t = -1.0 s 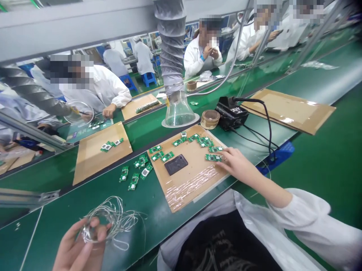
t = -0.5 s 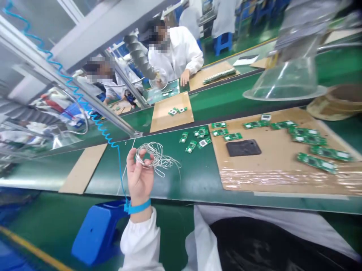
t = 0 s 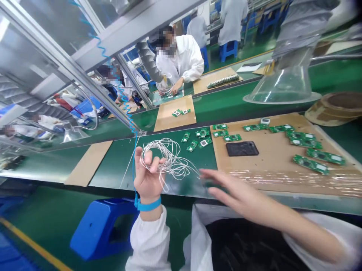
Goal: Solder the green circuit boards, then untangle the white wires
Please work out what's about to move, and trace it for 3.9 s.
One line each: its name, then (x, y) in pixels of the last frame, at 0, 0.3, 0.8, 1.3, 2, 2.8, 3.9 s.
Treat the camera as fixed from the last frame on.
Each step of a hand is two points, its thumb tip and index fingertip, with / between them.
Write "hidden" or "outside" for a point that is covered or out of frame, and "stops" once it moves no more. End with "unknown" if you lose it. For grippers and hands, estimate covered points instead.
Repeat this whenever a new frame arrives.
tangled white wire bundle: (167, 158) (168, 166) (178, 169) (171, 152) (174, 146) (178, 158) (132, 188)
left hand: (145, 162)/(139, 151) (146, 165)/(142, 157) (158, 155)/(161, 151) (166, 161)/(150, 140) (167, 158)/(159, 146) (145, 165)/(144, 165) (110, 177)/(110, 174)

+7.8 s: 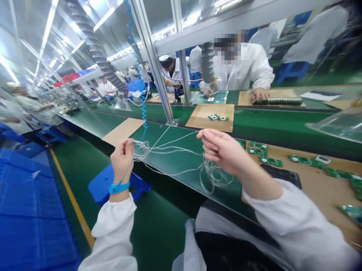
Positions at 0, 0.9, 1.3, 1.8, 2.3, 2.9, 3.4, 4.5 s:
tangled white wire bundle: (175, 157) (213, 196) (188, 186) (182, 173) (173, 166) (169, 153) (180, 160) (196, 161)
left hand: (130, 141)/(132, 140) (205, 188)/(206, 187) (169, 174)/(171, 178) (171, 170)/(169, 175) (155, 161)/(167, 163) (164, 159)/(170, 168) (181, 175)/(181, 175) (191, 166)/(192, 168)
right hand: (204, 131)/(203, 140) (195, 149)/(187, 150) (205, 144)/(200, 147) (175, 187)/(173, 183) (192, 170)/(187, 186) (192, 183)/(190, 170) (198, 172)/(199, 173) (209, 167)/(205, 171)

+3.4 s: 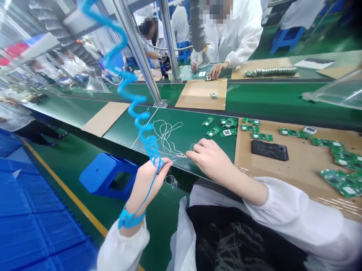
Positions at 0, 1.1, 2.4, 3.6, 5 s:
tangled white wire bundle: (170, 147) (188, 146) hidden (130, 192) (178, 211)
green circuit board: hidden (296, 92) (262, 90) (213, 152) (213, 152)
left hand: (171, 163)/(171, 162) (182, 152)/(183, 154) unknown
right hand: (190, 156)/(191, 158) (202, 151)/(197, 156) (256, 94)/(263, 90) (147, 169)/(151, 173) (157, 196)/(166, 195)

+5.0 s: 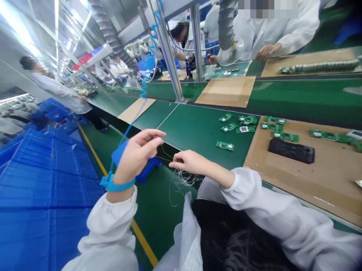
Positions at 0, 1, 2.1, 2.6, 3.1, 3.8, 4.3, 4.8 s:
tangled white wire bundle: (182, 175) (152, 174) (34, 208) (143, 158) (177, 166) (197, 166) (199, 163) (200, 163)
left hand: (161, 139)/(163, 133) (94, 176)/(97, 178) outside (121, 152)/(129, 158) (179, 171)/(178, 150) (196, 173)/(199, 156) (201, 172)/(196, 154) (202, 164)/(201, 156)
right hand: (168, 166)/(175, 168) (218, 116)/(224, 134) unknown

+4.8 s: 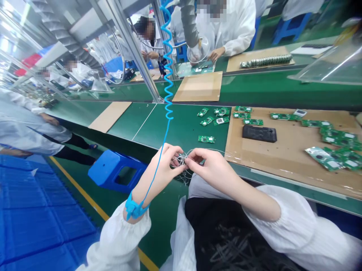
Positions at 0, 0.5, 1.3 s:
left hand: (186, 164)/(183, 156) (186, 164)/(186, 155) (178, 151)/(178, 150)
right hand: (187, 160)/(186, 165) (192, 158)/(195, 160) (208, 153)/(203, 157)

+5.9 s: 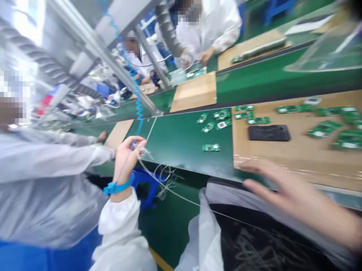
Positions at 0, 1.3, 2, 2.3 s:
tangled white wire bundle: (158, 173) (185, 185) (185, 172) (194, 184)
left hand: (146, 144)/(143, 144) (175, 162)/(170, 166) (183, 167)/(180, 160) (182, 178)/(181, 166)
right hand: (244, 179)/(240, 160) (191, 181)/(186, 186) (177, 189)/(177, 188) (214, 174)/(212, 181)

